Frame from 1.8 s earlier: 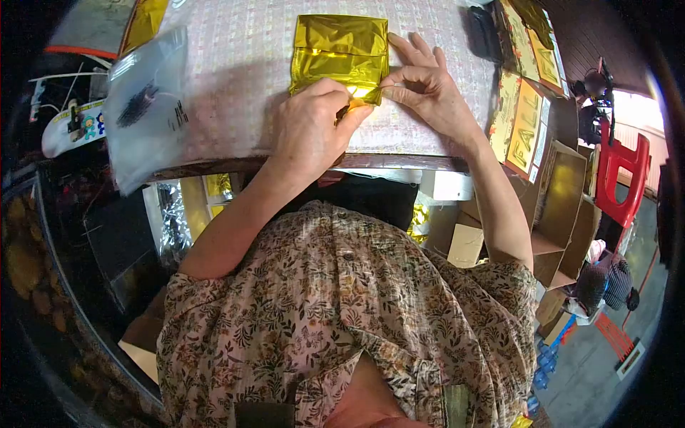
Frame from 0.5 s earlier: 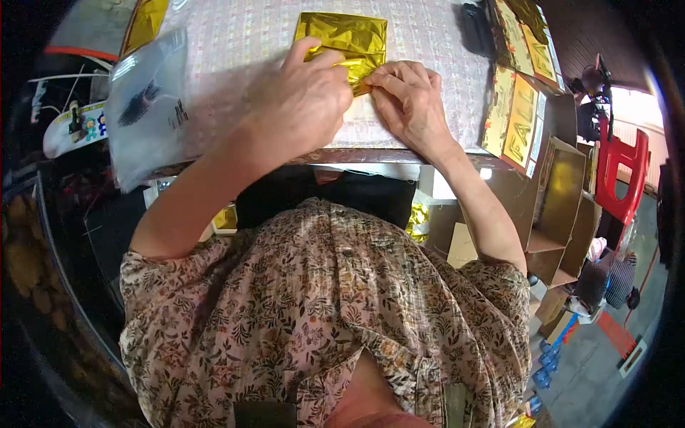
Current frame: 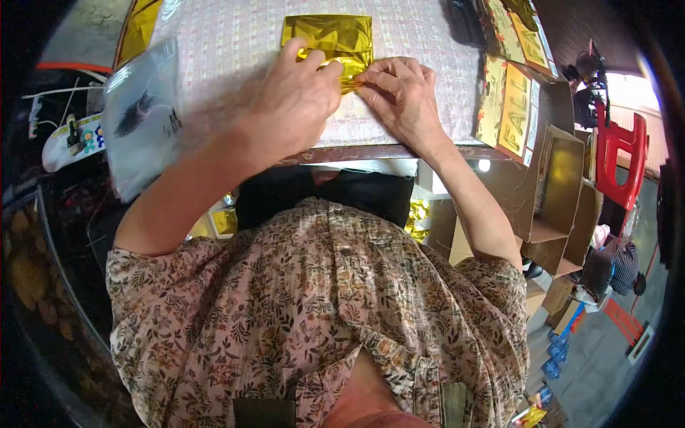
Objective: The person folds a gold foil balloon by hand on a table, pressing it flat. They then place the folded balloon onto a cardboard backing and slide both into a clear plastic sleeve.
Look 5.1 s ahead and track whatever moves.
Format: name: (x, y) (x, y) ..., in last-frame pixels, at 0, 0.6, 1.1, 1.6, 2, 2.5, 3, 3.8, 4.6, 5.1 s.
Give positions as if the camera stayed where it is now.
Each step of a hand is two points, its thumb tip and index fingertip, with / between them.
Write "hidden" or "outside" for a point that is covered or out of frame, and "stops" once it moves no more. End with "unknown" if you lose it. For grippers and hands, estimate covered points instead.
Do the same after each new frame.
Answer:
folded gold foil balloon: (330, 51) (329, 57) (325, 67) (315, 62) (315, 62) (322, 63) (330, 65) (315, 61) stops
left hand: (324, 104)/(318, 91) (312, 102)/(322, 85) (342, 65)/(325, 64) (292, 99)/(268, 97) (290, 100)/(271, 105) (320, 87)/(329, 54) (321, 88)/(328, 49) (285, 74)/(265, 35) (276, 60)/(268, 57) (308, 68)/(291, 60)
right hand: (363, 93)/(364, 79) (360, 97)/(364, 80) (365, 86)/(371, 77) (361, 84)/(369, 80) (360, 85)/(366, 83) (358, 85)/(364, 82) (369, 93)/(376, 91) (317, 118)/(334, 61) unknown

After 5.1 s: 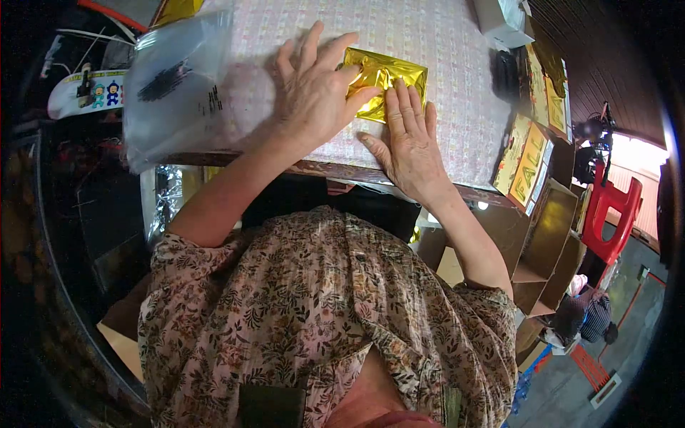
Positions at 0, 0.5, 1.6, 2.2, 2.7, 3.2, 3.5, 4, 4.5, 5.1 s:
folded gold foil balloon: (382, 85) (383, 85) (379, 89) (386, 86) (380, 89) (385, 88) (386, 90) (395, 86) (379, 93) (377, 114)
left hand: (370, 88)/(353, 75) (367, 84)/(352, 73) (364, 76)/(390, 62) (377, 101)/(391, 61) (371, 104)/(395, 60) (375, 106)/(390, 59) (363, 109)/(385, 79) (355, 102)/(355, 103) (319, 24)/(339, 16) (368, 89)/(379, 78)
right hand: (364, 138)/(394, 88) (365, 139)/(394, 89) (365, 138)/(393, 90) (366, 137)/(394, 90) (393, 103)/(410, 65) (396, 127)/(386, 99) (401, 123)/(394, 100) (377, 129)/(392, 111) (408, 107)/(398, 122) (435, 85)/(428, 81)

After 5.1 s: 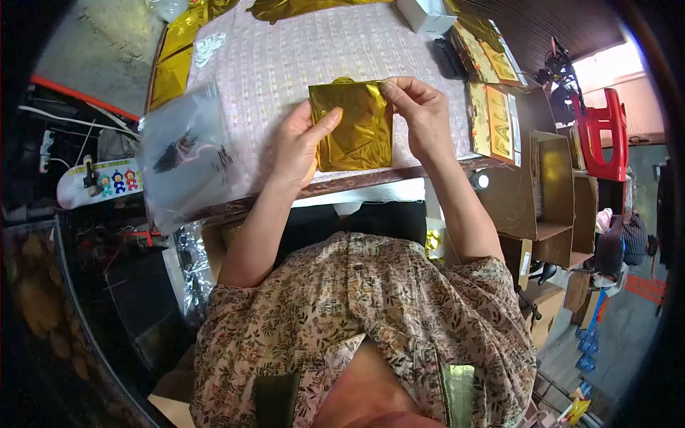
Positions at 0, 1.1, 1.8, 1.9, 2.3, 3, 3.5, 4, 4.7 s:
folded gold foil balloon: (352, 125) (359, 126) (390, 194) (390, 196) (383, 196) (360, 148) (348, 144) (348, 158) (419, 119)
left hand: (338, 108)/(344, 98) (334, 108)/(336, 102) (354, 168)/(367, 142) (353, 170)/(365, 145) (357, 211)/(370, 161) (325, 135)/(344, 123) (325, 119)/(335, 118) (377, 107)/(366, 95) (398, 72)/(392, 82)
right hand: (384, 87)/(380, 87) (394, 133)/(393, 121) (407, 173)/(405, 161) (406, 176)/(404, 160) (398, 167)/(392, 160) (388, 148)/(386, 134) (381, 143)/(381, 141) (379, 151)/(381, 153) (445, 128)/(445, 126)

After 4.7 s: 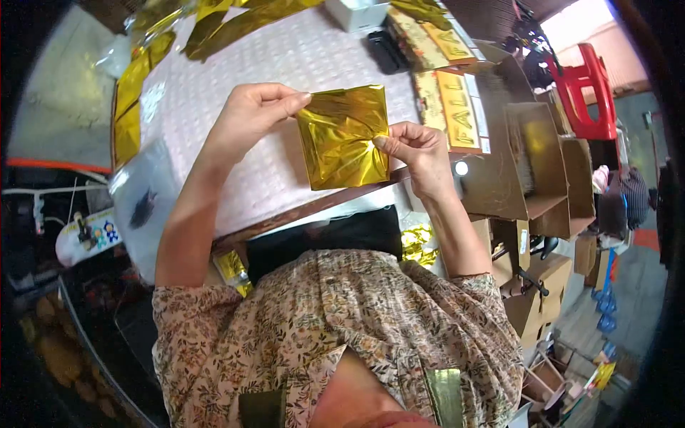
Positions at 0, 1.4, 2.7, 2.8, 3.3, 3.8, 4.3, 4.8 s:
folded gold foil balloon: (344, 138) (481, 115) (245, 156) (246, 161) (262, 152) (283, 122) (283, 119) (289, 126)
cardboard backing card: hidden (398, 43) (244, 160) (244, 163) (259, 156) (279, 130) (279, 124) (284, 134)
left hand: (305, 95)/(310, 104) outside (226, 175)/(229, 156) (227, 178)/(230, 159) (222, 179)/(231, 165) (151, 97)/(151, 93) (158, 87)/(160, 81) (171, 92)/(172, 85)
right hand: (377, 140)/(378, 137) (500, 132)/(487, 113) (281, 138)/(278, 140) (281, 144)/(279, 145) (306, 142)/(300, 137) (313, 118)/(306, 114) (314, 115)/(308, 110) (321, 123)/(314, 119)

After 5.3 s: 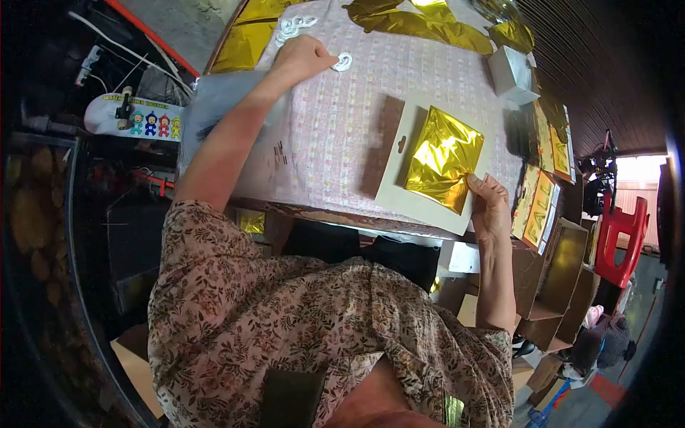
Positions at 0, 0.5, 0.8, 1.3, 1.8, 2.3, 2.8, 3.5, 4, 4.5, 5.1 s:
folded gold foil balloon: (444, 158) (446, 156) (448, 158) (450, 153) (458, 164) (449, 172) (443, 175) (439, 192) (448, 202) (426, 142) (426, 142)
cardboard backing card: (436, 162) (436, 160) (437, 162) (436, 159) (446, 169) (432, 178) (420, 177) (422, 198) (446, 201) (424, 149) (424, 146)
small white string coil: (342, 62) (338, 59) (343, 92) (343, 92) (345, 92) (414, 153) (415, 162) hidden hidden hidden hidden
small white string coil: hidden (337, 52) (341, 59) (308, 23) hidden hidden hidden hidden hidden hidden hidden
left hand: (334, 62)/(323, 59) (328, 55)/(323, 47) (335, 65)/(331, 60) (311, 36)/(301, 30) (344, 95)/(345, 85) (400, 154)/(399, 150) (374, 157)/(378, 119) (395, 204)/(403, 180) (416, 221)/(418, 186) (410, 149)/(425, 110) (418, 166)/(428, 123)
right hand: (472, 178)/(466, 170) (471, 176)/(467, 168) (472, 178)/(466, 170) (475, 174)/(469, 165) (483, 187)/(476, 175) (467, 199)/(463, 183) (462, 202)/(457, 188) (465, 217)/(461, 206) (473, 213)/(471, 208) (448, 147)/(448, 148) (430, 158)/(442, 122)

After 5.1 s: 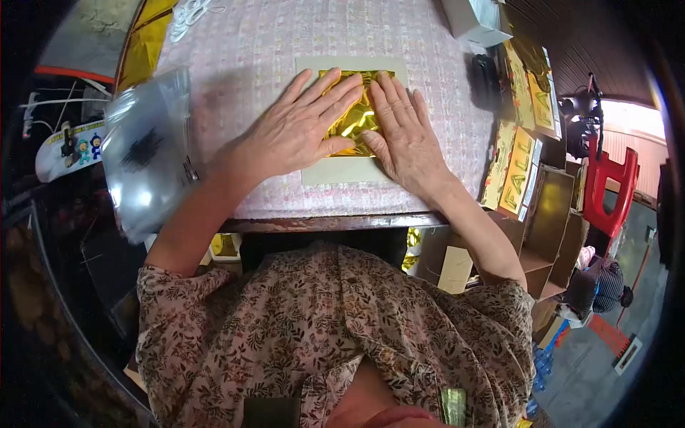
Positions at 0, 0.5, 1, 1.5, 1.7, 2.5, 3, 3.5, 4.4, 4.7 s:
folded gold foil balloon: (356, 113) (359, 112) (358, 115) (366, 115) (364, 114) (356, 119) (364, 116) (366, 111) (415, 135) (424, 167)
cardboard backing card: (354, 119) (356, 118) (355, 122) (355, 122) (354, 121) (351, 126) (356, 125) (362, 117) (400, 156) (417, 170)
left hand: (351, 146)/(357, 88) (344, 151)/(345, 81) (324, 154)/(341, 74) (367, 146)/(369, 76) (365, 149)/(370, 77) (360, 152)/(371, 82) (361, 159)/(363, 74) (363, 163)/(362, 73) (355, 138)/(345, 156) (422, 26)/(416, 21)
right hand: (364, 133)/(376, 84) (372, 133)/(379, 84) (375, 130)/(380, 83) (368, 132)/(379, 85) (377, 121)/(387, 79) (365, 83)/(384, 52) (421, 95)/(423, 75) (395, 110)/(397, 116) (442, 159)/(433, 153) (455, 186)/(448, 183)

